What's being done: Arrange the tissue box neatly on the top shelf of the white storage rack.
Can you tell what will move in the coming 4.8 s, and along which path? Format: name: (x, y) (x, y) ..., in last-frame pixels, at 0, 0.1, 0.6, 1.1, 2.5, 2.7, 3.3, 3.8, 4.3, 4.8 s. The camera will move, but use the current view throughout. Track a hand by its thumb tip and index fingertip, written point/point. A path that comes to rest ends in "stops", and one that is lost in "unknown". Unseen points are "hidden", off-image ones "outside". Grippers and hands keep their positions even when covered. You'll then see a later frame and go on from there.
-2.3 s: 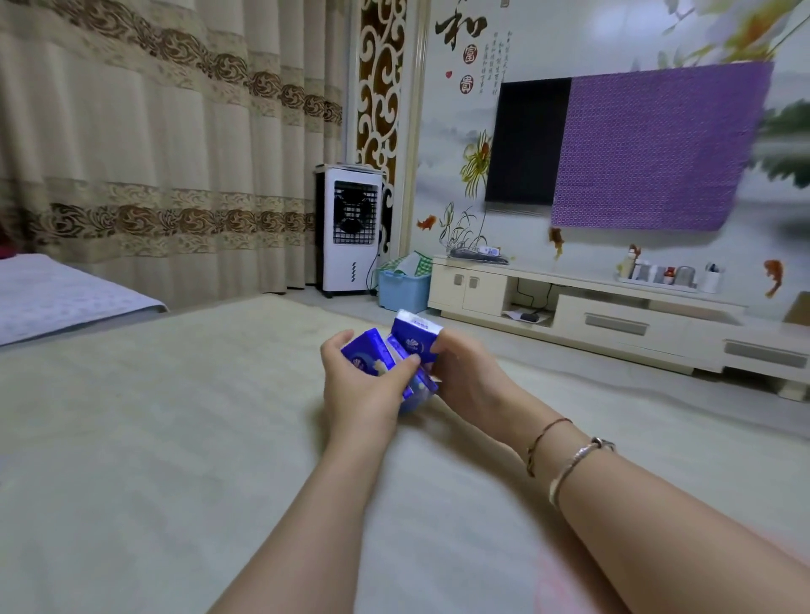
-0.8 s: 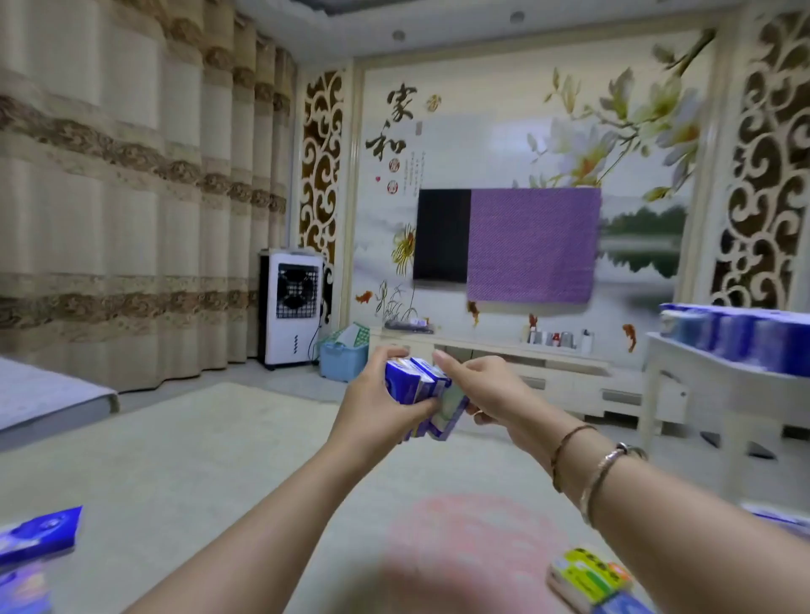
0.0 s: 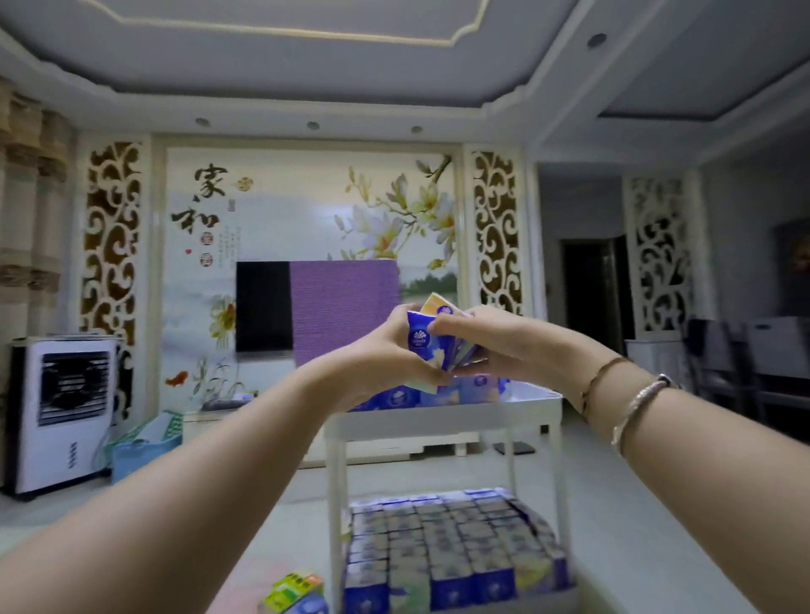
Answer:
bunch of blue tissue packs: (437, 337) (473, 331) (519, 369) (516, 377) (510, 383) (510, 384) (517, 381) stops
left hand: (449, 390)/(435, 320) (486, 376)/(471, 320) (488, 369)/(481, 370) (490, 386)/(487, 370) (503, 361)/(494, 371) (507, 361)/(495, 369) (400, 422)/(401, 397) outside outside outside
right hand: (423, 333)/(422, 345) (455, 336)/(452, 338) (508, 371)/(512, 349) (502, 375)/(504, 374) (505, 395)/(521, 375) (509, 402)/(520, 393) (455, 409)/(449, 397) (230, 613)/outside outside outside

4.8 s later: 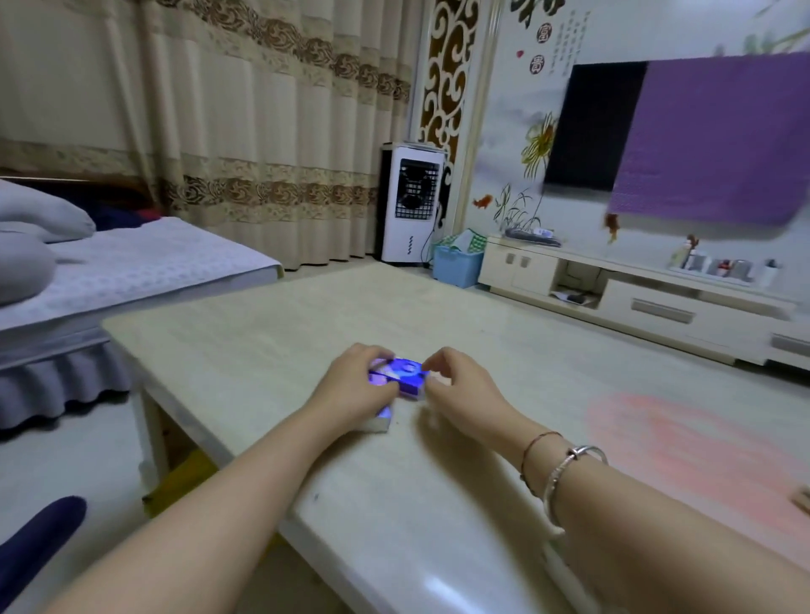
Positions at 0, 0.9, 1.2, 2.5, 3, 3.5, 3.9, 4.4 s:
blue and cream tissue pack: (404, 376) outside hidden hidden hidden hidden hidden hidden
light blue and pink tissue pack: (378, 405) outside hidden hidden hidden hidden hidden hidden
left hand: (390, 382)/(393, 353) outside unknown
right hand: (435, 377)/(424, 361) outside unknown

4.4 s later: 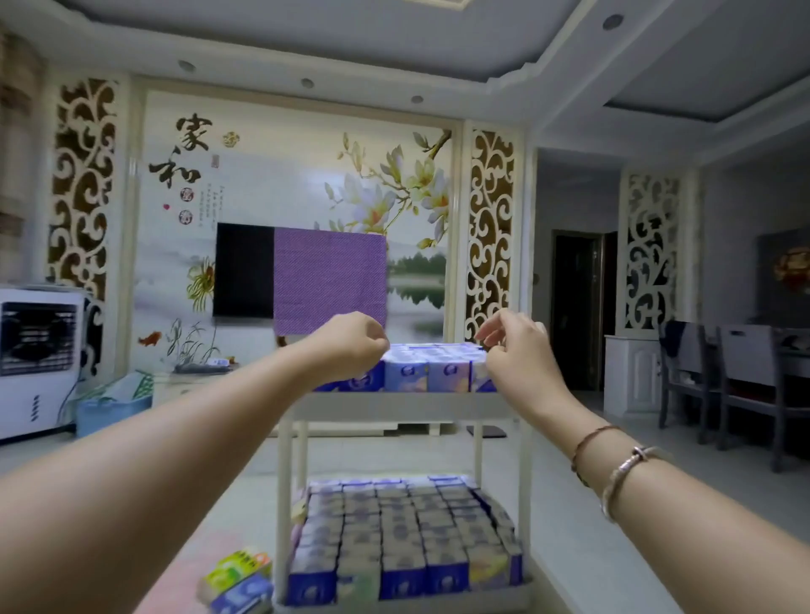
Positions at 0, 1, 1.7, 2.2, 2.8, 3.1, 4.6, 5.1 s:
white tissue pack: hidden outside outside (118, 520) (413, 320) (447, 324) (225, 477) (130, 604)
yellow-green tissue pack: (233, 573) (217, 567) (204, 592) (207, 477) (533, 317) (523, 351) hidden hidden
blue patterned tissue pack: (244, 598) (244, 598) (244, 598) (244, 598) (244, 598) (244, 598) (244, 598) outside
left hand: (385, 335)/(387, 346) outside outside/(107, 581) (163, 508)/(167, 458) (425, 318)/(411, 281) (453, 321)/(451, 300) (262, 488)/(252, 437) outside/(163, 563)
right hand: (505, 349)/(480, 335) (202, 576)/(223, 537) (170, 612)/(214, 568) (178, 516)/(204, 447) (543, 314)/(555, 292) (522, 350)/(540, 340) (369, 495)/(344, 503) outside/(241, 576)

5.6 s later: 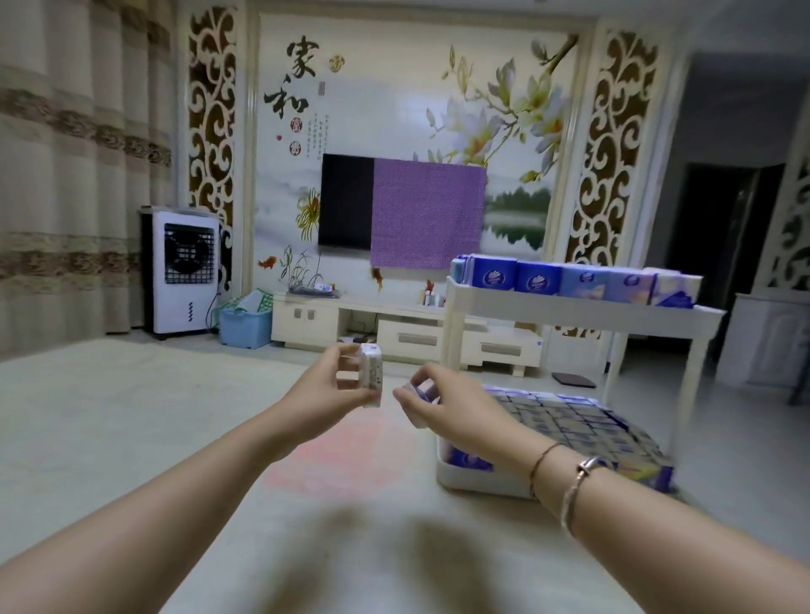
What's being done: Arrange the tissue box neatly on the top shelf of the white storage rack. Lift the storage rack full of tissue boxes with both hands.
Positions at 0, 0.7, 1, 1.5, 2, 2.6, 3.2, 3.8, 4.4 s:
white tissue pack: (370, 373) (452, 246) (464, 256) (470, 276) stops
blue patterned tissue pack: (419, 401) (485, 220) (481, 228) (469, 243) (463, 256) (456, 276) hidden hidden hidden
white two-tier storage rack: (572, 395) (572, 395) (572, 395) (572, 395) (572, 395) (572, 395) (572, 395) (548, 394) (536, 388)
left hand: (381, 389)/(368, 344) (467, 261)/(452, 235) (478, 272)/(467, 256) (475, 280)/(478, 276) (464, 250)/(463, 248) (457, 255)/(465, 246) (469, 290)/(460, 300) (498, 449)/(455, 394) (495, 478)/(461, 402)
right hand: (393, 387)/(407, 385) (481, 180)/(479, 205) (477, 192)/(476, 220) (468, 203)/(471, 239) (452, 220)/(464, 247) (453, 259)/(473, 252) (534, 252)/(545, 256) (647, 488)/(693, 450) (592, 491)/(646, 460)

